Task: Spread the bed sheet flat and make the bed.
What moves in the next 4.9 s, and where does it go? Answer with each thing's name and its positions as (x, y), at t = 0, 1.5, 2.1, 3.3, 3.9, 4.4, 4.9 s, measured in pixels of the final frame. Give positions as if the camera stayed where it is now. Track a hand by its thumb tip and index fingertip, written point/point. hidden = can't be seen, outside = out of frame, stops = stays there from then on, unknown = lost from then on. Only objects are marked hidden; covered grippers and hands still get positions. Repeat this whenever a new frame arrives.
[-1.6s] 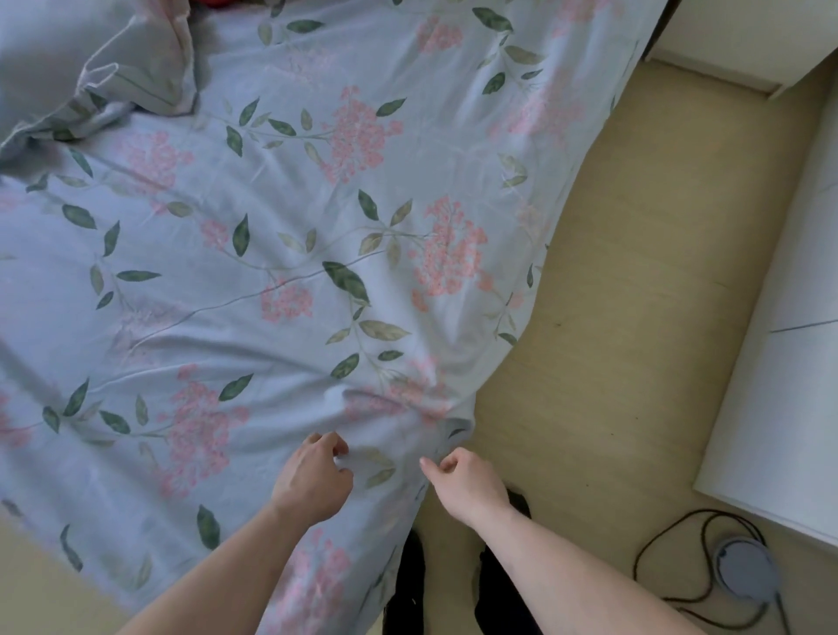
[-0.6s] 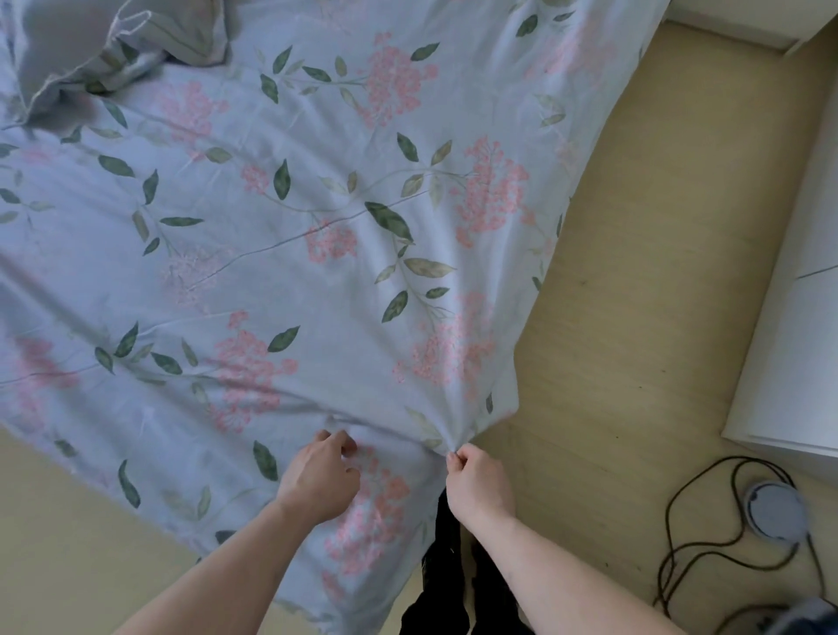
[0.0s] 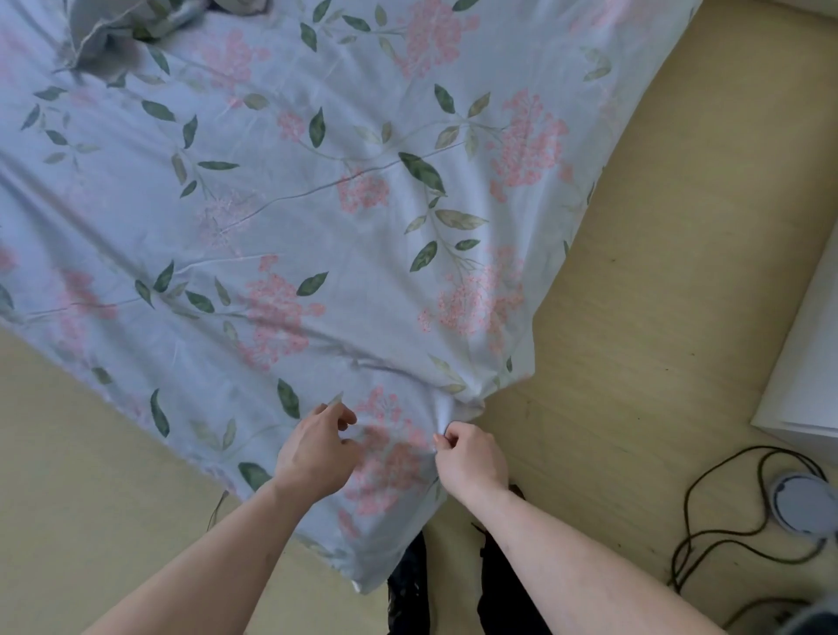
floral bed sheet: (327, 209) (294, 247) (285, 266) (285, 265) (303, 69) stops
left hand: (343, 437)/(354, 414) (284, 494)/(280, 487) (287, 518)/(282, 531) (287, 550)/(276, 474) (205, 514)/(237, 475) outside unknown
right hand: (440, 433)/(451, 458) (360, 501)/(397, 520) (378, 538)/(384, 573) (381, 568)/(402, 501) (463, 494)/(473, 418) (385, 558)/(460, 265) unknown

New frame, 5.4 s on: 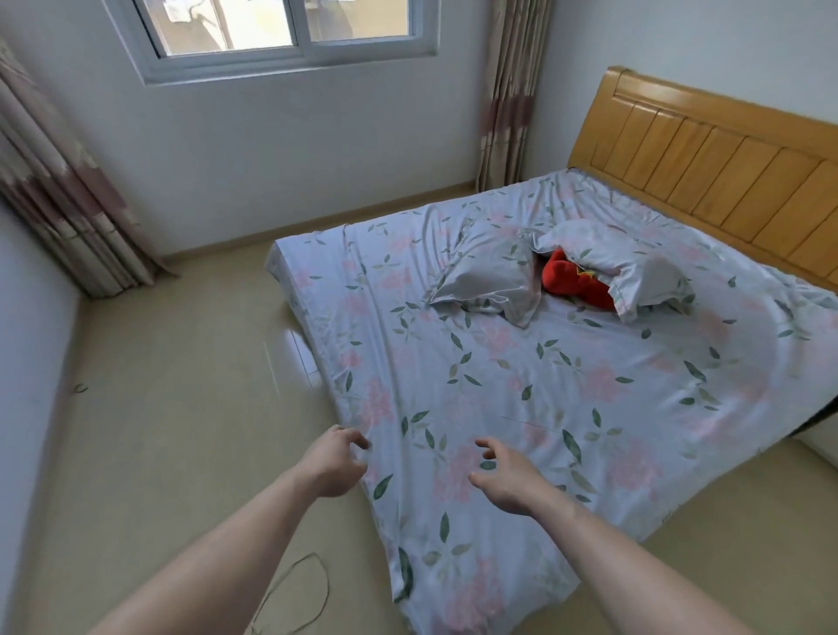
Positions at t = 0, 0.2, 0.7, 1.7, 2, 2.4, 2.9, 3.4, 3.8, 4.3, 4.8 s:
floral bed sheet: (524, 347) (524, 347) (524, 347) (524, 347) (524, 347) (524, 347) (419, 345) (415, 343) (410, 340) (390, 322) (374, 300)
left hand: (360, 460)/(367, 447) (331, 467)/(339, 452) (242, 418)/(257, 406) (285, 331)/(295, 328) (298, 313)/(309, 312) (303, 313)/(316, 317) (323, 361)/(338, 353) (324, 350)/(323, 348) (312, 354)/(311, 359) (290, 327)/(297, 324) (298, 309)/(306, 305)
right hand: (472, 471)/(479, 440) (438, 469)/(446, 439) (336, 421)/(352, 400) (348, 354)/(365, 349) (351, 345)/(370, 344) (334, 358)/(353, 362) (340, 406)/(362, 407) (344, 404)/(343, 402) (333, 415)/(329, 411) (320, 373)/(324, 375) (303, 332)/(317, 331)

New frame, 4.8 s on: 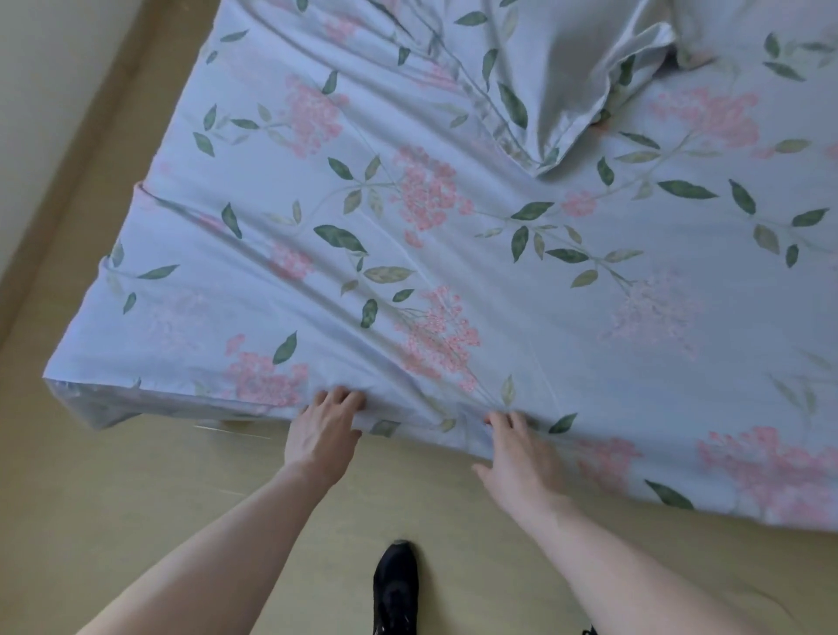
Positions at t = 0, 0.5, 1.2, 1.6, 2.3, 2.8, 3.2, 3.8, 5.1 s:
floral bed sheet: (498, 249) (484, 257) (464, 250) (408, 249) (338, 224) (309, 253) (293, 246) (281, 241) (563, 215)
left hand: (360, 429)/(361, 404) (332, 431)/(335, 436) (267, 419)/(259, 391) (239, 367)/(238, 361) (167, 386)/(168, 379) (90, 391)/(107, 386) (65, 387)/(84, 386) (55, 398)/(64, 394) outside
right hand: (471, 461)/(487, 424) (473, 451)/(484, 464) (431, 466)/(438, 443) (336, 407)/(349, 379) (296, 417)/(297, 423) (216, 415)/(231, 393) (232, 395)/(231, 401) (228, 402)/(224, 411) outside

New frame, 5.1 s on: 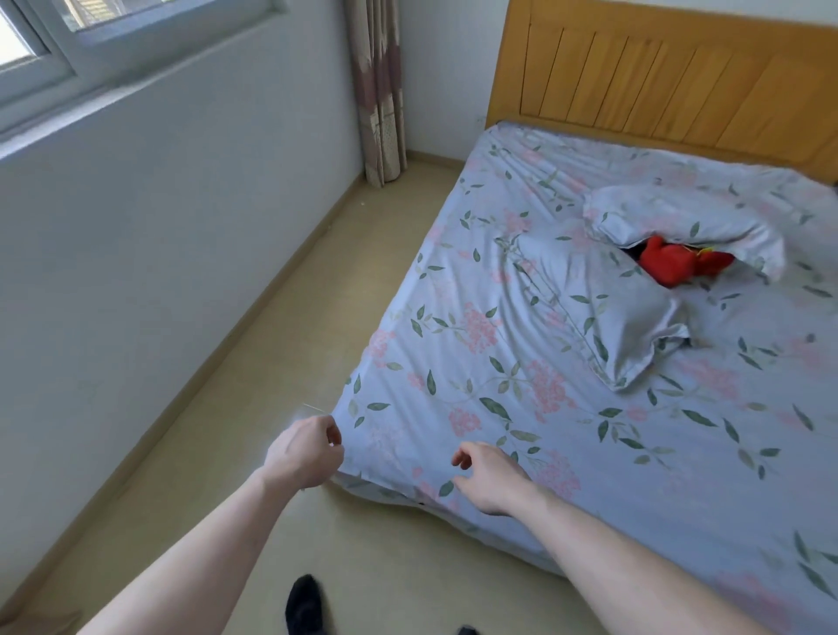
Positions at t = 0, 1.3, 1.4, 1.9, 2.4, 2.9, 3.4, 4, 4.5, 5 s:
floral bed sheet: (628, 406) (628, 406) (628, 406) (628, 406) (628, 406) (628, 406) (628, 406) (628, 406) (628, 406) (567, 162)
left hand: (330, 444)/(336, 444) (252, 210)/(260, 199) (255, 195)/(262, 183) (260, 145)/(273, 136) (360, 114)/(375, 106) (405, 81)/(416, 75) (439, 66)/(453, 62) (487, 75)/(498, 74) (524, 111)/(530, 110) (539, 131)/(543, 136)
right hand: (457, 473)/(454, 459) (323, 244)/(337, 239) (320, 225)/(334, 220) (320, 187)/(336, 185) (404, 163)/(420, 166) (452, 105)/(465, 108) (470, 89)/(480, 94) (512, 94)/(521, 98) (535, 127)/(544, 130) (527, 162)/(537, 165)

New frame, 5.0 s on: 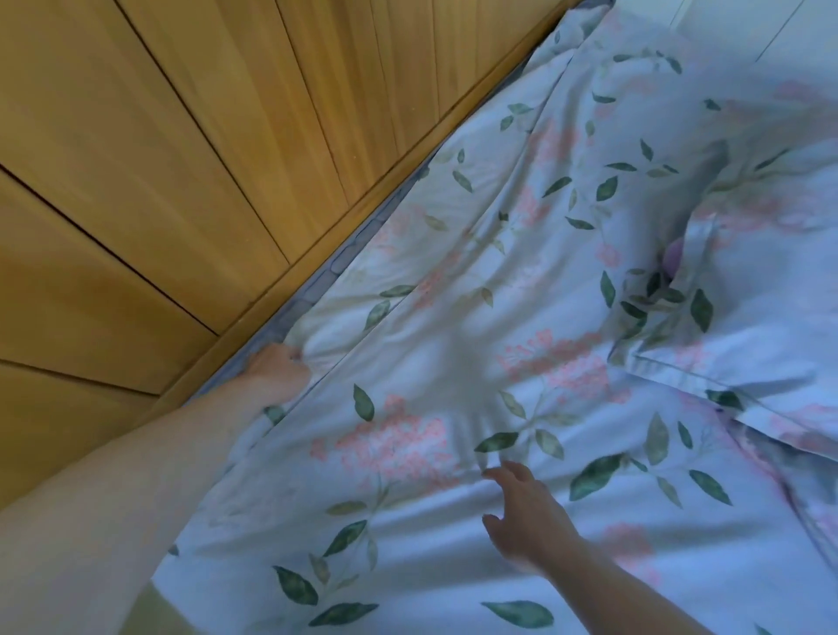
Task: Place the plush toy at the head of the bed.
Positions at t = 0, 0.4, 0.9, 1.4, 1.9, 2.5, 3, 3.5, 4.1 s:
floral bed sheet: (484, 354) (507, 345) (624, 382) stops
floral pillow: (766, 295) (766, 295) (766, 295) (828, 306) (722, 311) (631, 352) (501, 246) (441, 337) (427, 316)
purple plush toy: (673, 257) (673, 257) (673, 257) (673, 257) (673, 257) (673, 257) (673, 257) (673, 257) (561, 361)
left hand: (299, 368)/(303, 351) (304, 381)/(289, 350) (450, 395)/(456, 364) (509, 388)/(517, 356) (594, 306)/(584, 318) (535, 340)/(519, 328) (336, 234)/(344, 241) (383, 361)/(369, 313) (505, 422)/(476, 329)
right hand: (485, 509)/(482, 464) (548, 465)/(572, 424) outside/(836, 405) outside outside (694, 386)/(683, 387) (630, 183)/(660, 194) (548, 378)/(571, 334) (564, 374)/(587, 354)

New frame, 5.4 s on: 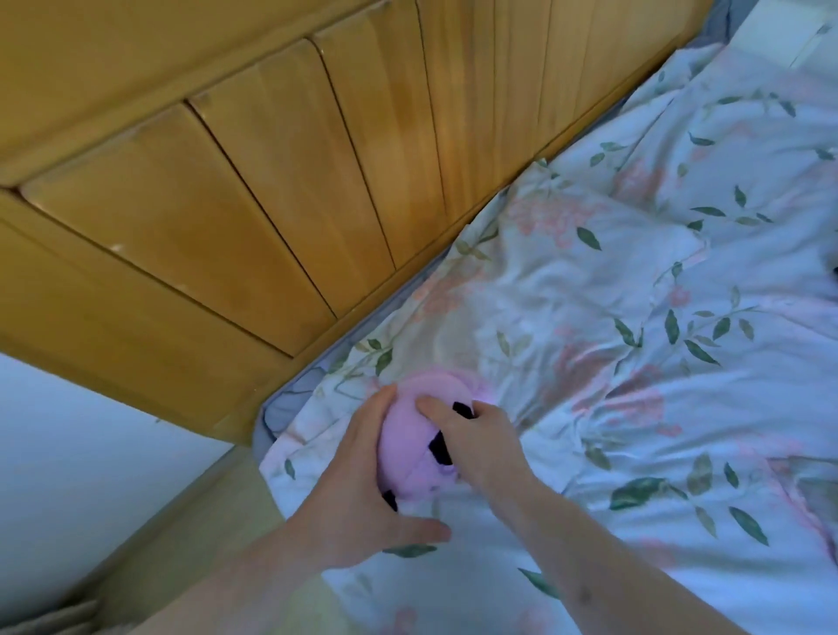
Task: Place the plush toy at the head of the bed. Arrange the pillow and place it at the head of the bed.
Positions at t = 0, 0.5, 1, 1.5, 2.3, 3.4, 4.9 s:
floral pillow: (537, 314) (537, 314) (513, 326) (506, 322) (529, 322) (529, 322) hidden
purple plush toy: (429, 435) (272, 410) (272, 388) (286, 397) (233, 469) hidden hidden
left hand: (444, 524)/(395, 387) (290, 408)/(278, 366) (287, 377)/(270, 345) (291, 388)/(272, 350) (415, 611)/(416, 519) unknown
right hand: (423, 400)/(444, 430) (474, 438)/(547, 414) (501, 383)/(513, 404) (472, 408)/(493, 429) outside unknown

